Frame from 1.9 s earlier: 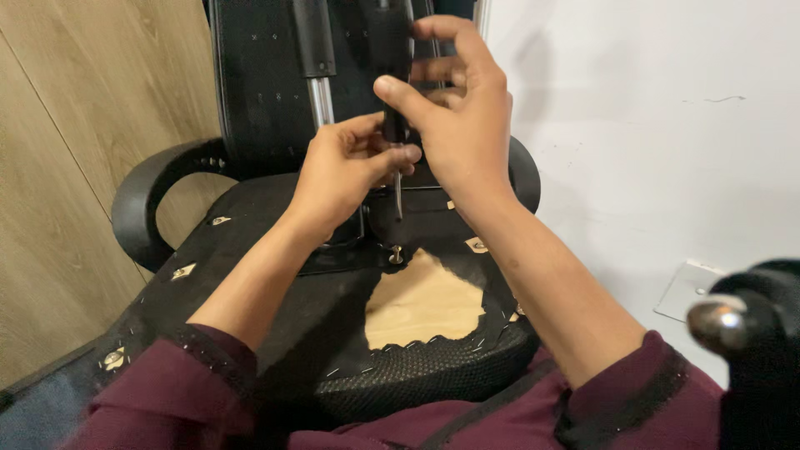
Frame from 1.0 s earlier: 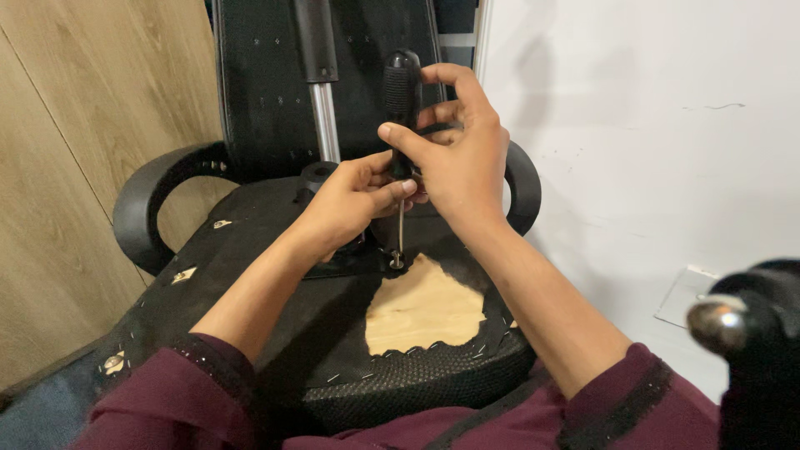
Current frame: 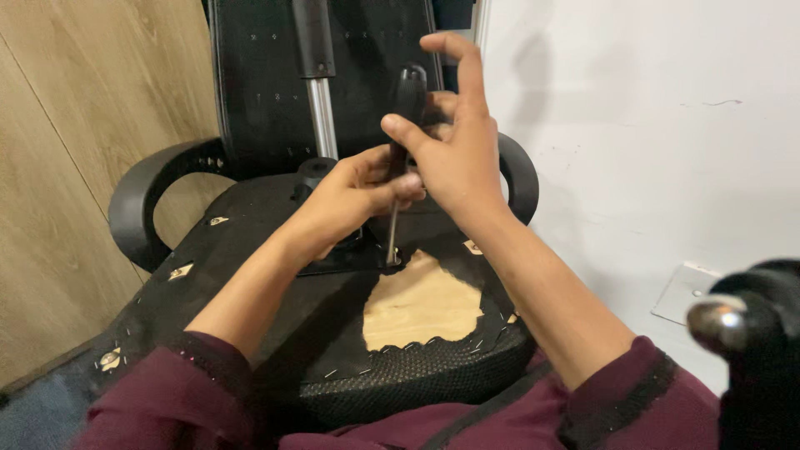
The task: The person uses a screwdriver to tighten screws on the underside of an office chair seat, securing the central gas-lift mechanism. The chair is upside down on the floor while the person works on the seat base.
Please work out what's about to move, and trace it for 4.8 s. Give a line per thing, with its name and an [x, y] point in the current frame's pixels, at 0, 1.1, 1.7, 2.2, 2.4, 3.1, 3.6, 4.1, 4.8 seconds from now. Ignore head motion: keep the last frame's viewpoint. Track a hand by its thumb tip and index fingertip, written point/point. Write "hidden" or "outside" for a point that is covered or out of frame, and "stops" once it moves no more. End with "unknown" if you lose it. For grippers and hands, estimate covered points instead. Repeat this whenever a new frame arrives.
black-handled screwdriver: [401, 153] [409, 147] [408, 145] [412, 126] [406, 142] [409, 144] [409, 148] [411, 148] [406, 156]
left hand: [414, 182]/[421, 167] [401, 145]/[421, 129] [401, 145]/[422, 131] [408, 129]/[422, 109] [403, 138]/[418, 116] [404, 142]/[422, 124] [415, 155]/[423, 147] [415, 176]/[418, 159] [432, 192]/[400, 185]
right hand: [394, 127]/[432, 56] [387, 104]/[427, 53] [389, 108]/[426, 55] [403, 85]/[428, 31] [390, 96]/[420, 41] [394, 100]/[421, 49] [387, 100]/[423, 55] [395, 94]/[405, 53] [385, 104]/[399, 54]

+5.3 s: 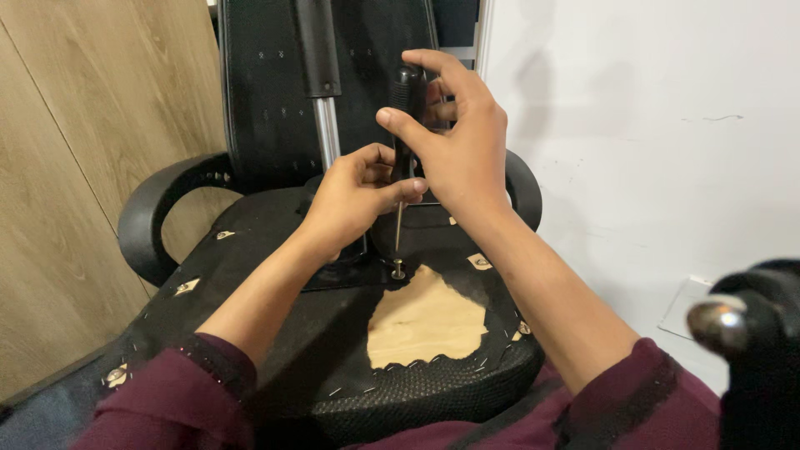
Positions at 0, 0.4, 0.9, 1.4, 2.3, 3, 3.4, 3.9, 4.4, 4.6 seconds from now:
black-handled screwdriver: [404, 153] [408, 153] [405, 153] [403, 159] [394, 166] [403, 162] [396, 162] [396, 162] [397, 155] [414, 159]
left hand: [421, 184]/[410, 170] [408, 177]/[412, 158] [410, 179]/[401, 163] [415, 189]/[403, 180] [409, 181]/[398, 184] [412, 189]/[405, 193] [413, 188]/[399, 191] [404, 184]/[409, 184] [405, 184]/[420, 177] [411, 224]/[412, 197]
right hand: [384, 117]/[405, 59] [407, 111]/[411, 45] [412, 115]/[411, 55] [389, 117]/[406, 65] [387, 119]/[384, 69] [398, 111]/[400, 60] [398, 116]/[388, 66] [392, 105]/[388, 70] [386, 117]/[391, 67] [397, 110]/[407, 65]

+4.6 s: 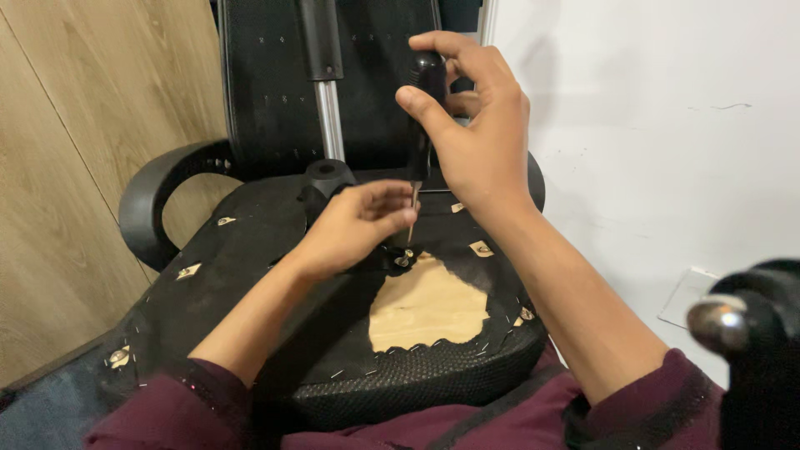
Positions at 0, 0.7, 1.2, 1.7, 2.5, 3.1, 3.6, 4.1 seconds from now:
black-handled screwdriver: [420, 145] [439, 177] [473, 180] [468, 180] [449, 182] [435, 161] [427, 163] [407, 162]
left hand: [415, 212]/[416, 185] [401, 257]/[403, 245] [402, 263]/[404, 240] [404, 262]/[407, 234] [399, 252]/[400, 247] stops
right hand: [403, 94]/[414, 47] [413, 179]/[451, 124] [440, 196]/[425, 207] [437, 201]/[422, 211] [420, 216]/[412, 219] [406, 208]/[404, 223] [405, 209]/[405, 228] [395, 212]/[390, 218]

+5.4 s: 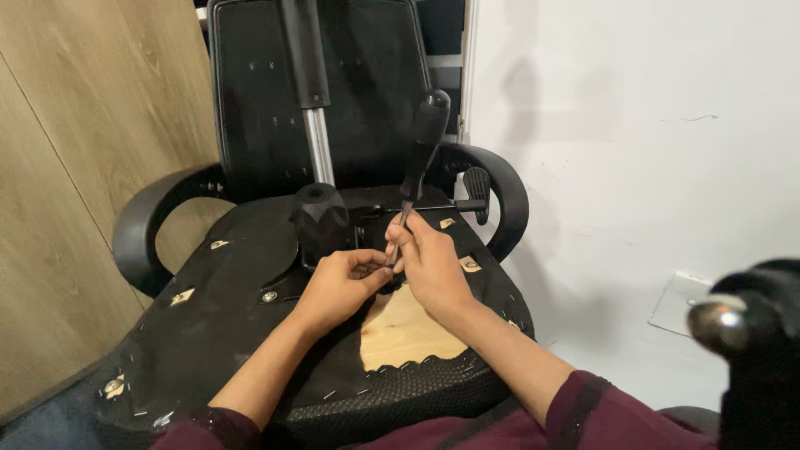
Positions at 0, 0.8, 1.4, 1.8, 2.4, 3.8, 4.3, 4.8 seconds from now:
black-handled screwdriver: [415, 175] [403, 172] [428, 182] [425, 177] [417, 173] [388, 174] [380, 176] [397, 174]
left hand: [389, 272]/[389, 259] [389, 275]/[389, 258] [388, 273]/[392, 255] [392, 276]/[393, 259] [394, 277]/[393, 259] [391, 257]/[394, 242] stops
right hand: [393, 226]/[390, 237] [385, 237]/[387, 236] [400, 238]/[392, 218] [404, 236]/[397, 215] [401, 236]/[395, 219] [386, 228]/[393, 224] [384, 230]/[382, 228] [390, 225]/[385, 223]

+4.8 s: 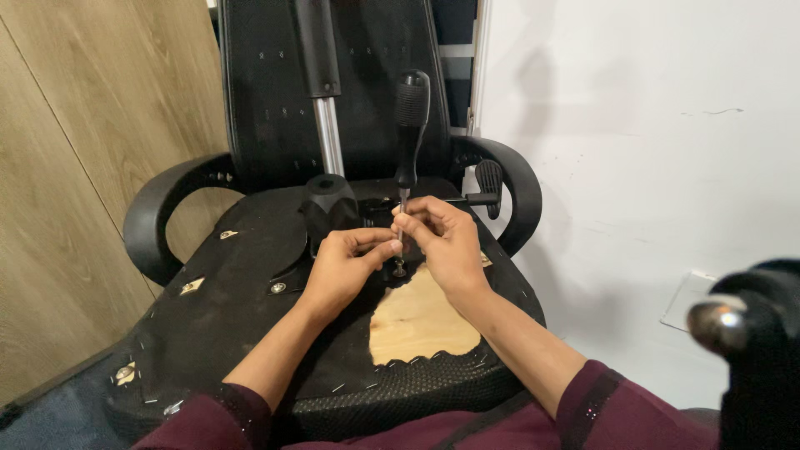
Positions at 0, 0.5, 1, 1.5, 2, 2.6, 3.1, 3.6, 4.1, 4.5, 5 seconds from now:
left hand: [397, 245]/[401, 235] [397, 245]/[402, 232] [395, 247]/[402, 235] [401, 251]/[402, 243] [400, 255]/[396, 251] [396, 250]/[406, 243] [398, 248]/[399, 240] [400, 249]/[400, 241] [399, 245]/[409, 236] [398, 249]/[403, 244] [398, 248]/[403, 235]

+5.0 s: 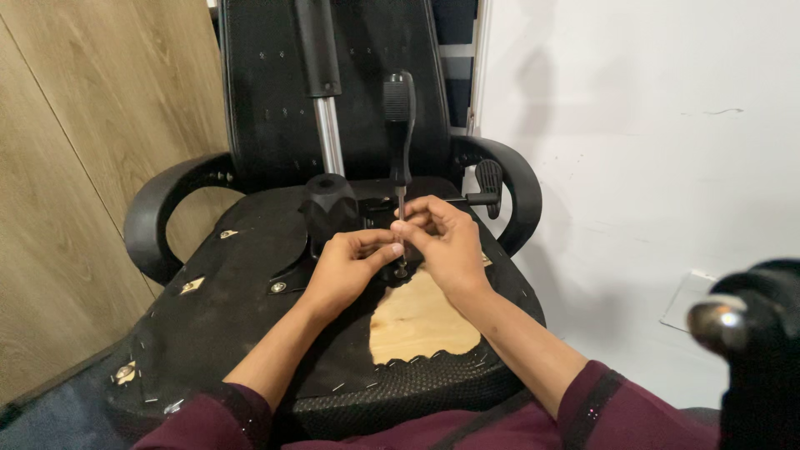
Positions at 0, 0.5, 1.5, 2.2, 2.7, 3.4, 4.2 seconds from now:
black-handled screwdriver: [400, 165] [400, 164] [417, 166] [403, 176] [428, 176] [445, 169] [408, 167]
left hand: [399, 249]/[404, 236] [397, 247]/[404, 239] [400, 252]/[404, 246] [394, 243]/[405, 234] [394, 268]/[404, 249] [404, 268]/[404, 256] [397, 243]/[407, 234]
right hand: [395, 228]/[398, 216] [399, 224]/[394, 210] [405, 221]/[396, 199] [404, 224]/[405, 198] [420, 209]/[419, 205] [420, 206]/[419, 211] [398, 210]/[392, 214]

